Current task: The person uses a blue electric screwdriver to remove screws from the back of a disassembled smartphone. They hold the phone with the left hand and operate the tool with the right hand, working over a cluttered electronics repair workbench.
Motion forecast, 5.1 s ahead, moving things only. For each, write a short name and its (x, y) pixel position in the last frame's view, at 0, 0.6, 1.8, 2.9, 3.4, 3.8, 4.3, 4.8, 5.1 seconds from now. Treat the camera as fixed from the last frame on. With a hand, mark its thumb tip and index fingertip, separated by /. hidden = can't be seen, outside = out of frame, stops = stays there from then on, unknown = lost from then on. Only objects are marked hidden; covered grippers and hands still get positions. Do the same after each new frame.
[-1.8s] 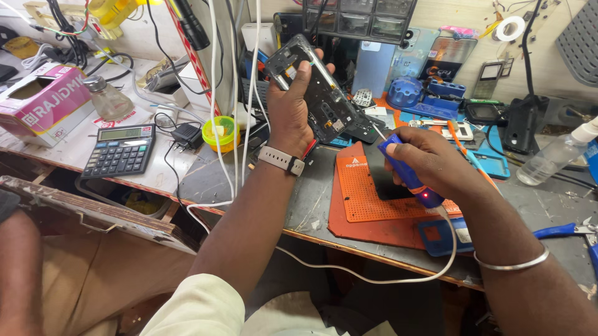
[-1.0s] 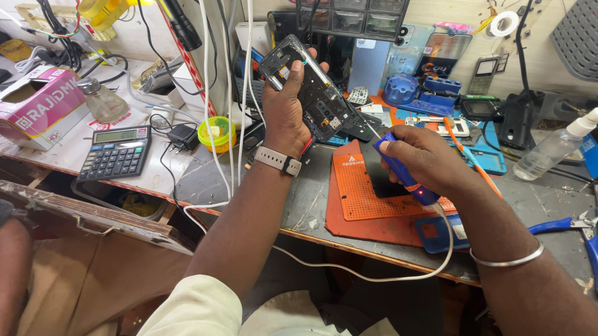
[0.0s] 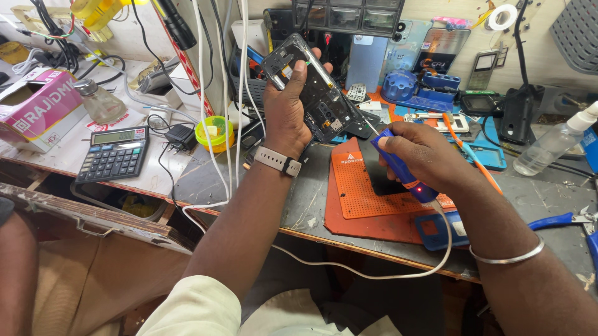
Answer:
disassembled black smartphone: (307, 88) (306, 88) (314, 91) (317, 93) (323, 95) (330, 99) (333, 102) (323, 96) (340, 100)
blue corded electric screwdriver: (404, 167) (404, 167) (403, 167) (403, 166) (404, 165) (404, 164) (407, 153) (403, 155) (399, 156)
left hand: (304, 62)/(303, 51) (303, 62)/(299, 50) (310, 64)/(310, 53) (314, 67)/(317, 56) (321, 69)/(324, 59) (328, 74)/(331, 63) (327, 74)/(333, 62) (313, 69)/(324, 56) (322, 74)/(359, 70)
right hand: (383, 141)/(380, 153) (383, 142)/(381, 154) (382, 141)/(381, 154) (384, 140)/(381, 151) (385, 138)/(382, 151) (386, 137)/(382, 148) (399, 117)/(390, 128) (374, 140)/(387, 126) (372, 145)/(384, 125)

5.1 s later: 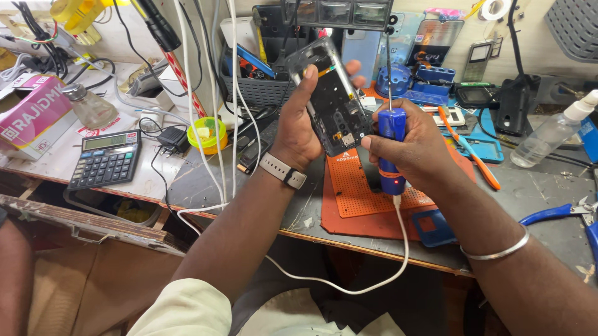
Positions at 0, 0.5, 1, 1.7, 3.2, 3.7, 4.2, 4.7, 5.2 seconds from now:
disassembled black smartphone: (329, 96) (285, 66) (280, 66) stops
blue corded electric screwdriver: (392, 151) (384, 168) (383, 170) (384, 171) (383, 169) (380, 168) (378, 168) (392, 169) (394, 169)
left hand: (309, 69)/(347, 64) (245, 56)/(294, 44) (241, 55)/(288, 40) (242, 56)/(282, 41) (239, 56)/(270, 34) (243, 57)/(273, 34) (246, 60)/(279, 34) stops
right hand: (364, 141)/(375, 120) (367, 140)/(355, 143) (358, 144)/(356, 157) (361, 143)/(359, 157) (361, 140)/(357, 150) (361, 137)/(355, 146) (363, 135)/(356, 144) (375, 141)/(363, 152) (373, 138)/(362, 151)

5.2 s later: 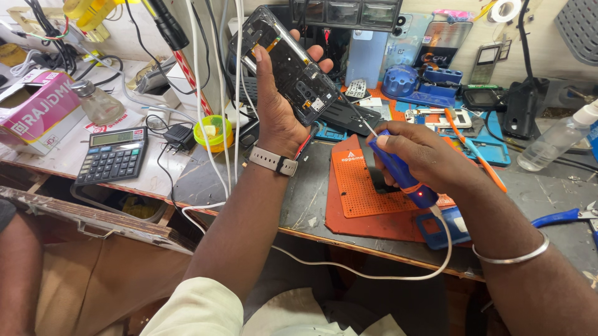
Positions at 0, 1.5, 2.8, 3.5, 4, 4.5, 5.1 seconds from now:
disassembled black smartphone: (287, 65) (355, 91) (317, 82) (318, 81) (315, 78) (310, 74) (310, 65)
blue corded electric screwdriver: (402, 171) (415, 143) (391, 166) (395, 164) (399, 164) (406, 163) (408, 163)
left hand: (256, 55)/(294, 35) (372, 122)/(381, 95) (347, 89)/(344, 80) (346, 89)/(345, 80) (341, 87)/(343, 81) (332, 80)/(332, 73) (332, 80)/(329, 70)
right hand: (381, 139)/(370, 151) (394, 120)/(407, 101) (386, 127)/(369, 133) (388, 126)/(372, 133) (390, 126)/(378, 133) stops

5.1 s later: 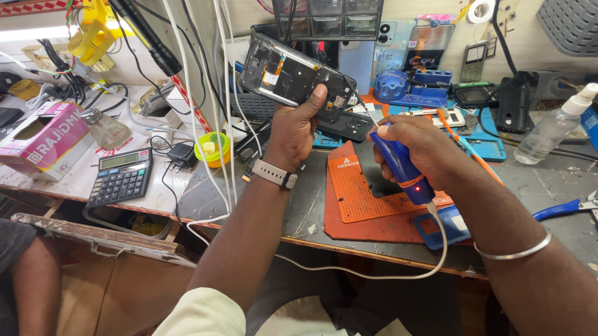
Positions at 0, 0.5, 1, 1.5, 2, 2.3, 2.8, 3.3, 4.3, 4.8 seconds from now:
blue corded electric screwdriver: (401, 165) (411, 157) (412, 171) (410, 172) (413, 168) (411, 169) (412, 169) (413, 170) (416, 171) (411, 170)
left hand: (321, 90)/(317, 80) (322, 98)/(321, 80) (313, 94)/(307, 78) (309, 94)/(304, 76) (311, 96)/(305, 79) (311, 95)/(306, 79) (313, 97)/(308, 79) (313, 98)/(305, 78) (310, 94)/(305, 77) (316, 97)/(311, 80)
right hand: (383, 130)/(373, 139) (393, 124)/(385, 136) (394, 144)/(377, 150) (390, 147)/(372, 155) (394, 139)/(378, 147) (392, 143)/(377, 152) (393, 141)/(380, 154) (392, 139)/(379, 152) (405, 141)/(379, 153) (393, 138)/(373, 149)

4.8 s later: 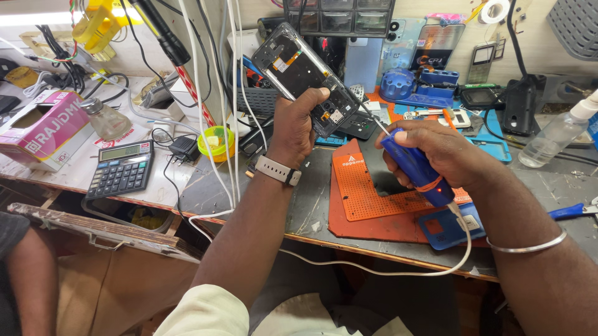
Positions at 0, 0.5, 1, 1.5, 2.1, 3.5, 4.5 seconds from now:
disassembled black smartphone: (306, 79) (306, 79) (306, 79) (334, 91) (340, 99) stops
left hand: (324, 93)/(318, 75) (323, 93)/(318, 74) (322, 93)/(318, 75) (343, 89)/(329, 61) (344, 89)/(345, 98) (350, 98)/(350, 102) (349, 98)/(352, 98)
right hand: (401, 136)/(380, 147) (401, 136)/(382, 147) (407, 128)/(385, 140) (399, 135)/(382, 142) (388, 143)/(379, 152) (372, 160)/(377, 151) (371, 169)/(377, 151)

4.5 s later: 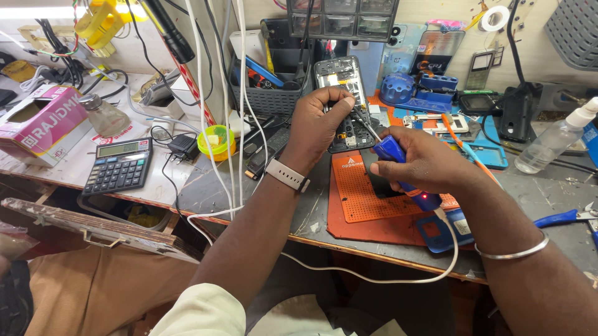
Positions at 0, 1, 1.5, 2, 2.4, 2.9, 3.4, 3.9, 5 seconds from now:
disassembled black smartphone: (344, 104) (334, 100) (342, 104) (335, 100) (326, 97) (332, 97) (330, 106) (341, 117) (302, 168)
blue corded electric screwdriver: (407, 174) (405, 172) (404, 174) (402, 171) (405, 173) (411, 160) (457, 153) (446, 259) (398, 284)
left hand: (352, 100)/(354, 100) (340, 89)/(344, 94) (351, 104)/(355, 103) (342, 93)/(344, 95) (322, 84)/(326, 87) (329, 82)/(335, 101) (323, 100)/(334, 102) (339, 102)/(341, 120) (305, 182)/(299, 167)
right hand: (371, 170)/(378, 153) (369, 178)/(381, 157) (367, 173)/(376, 156) (369, 177)/(378, 158) (369, 180)/(380, 161) (400, 129)/(382, 131) (481, 126)/(464, 105) (425, 261)/(466, 206) (356, 259)/(381, 236)

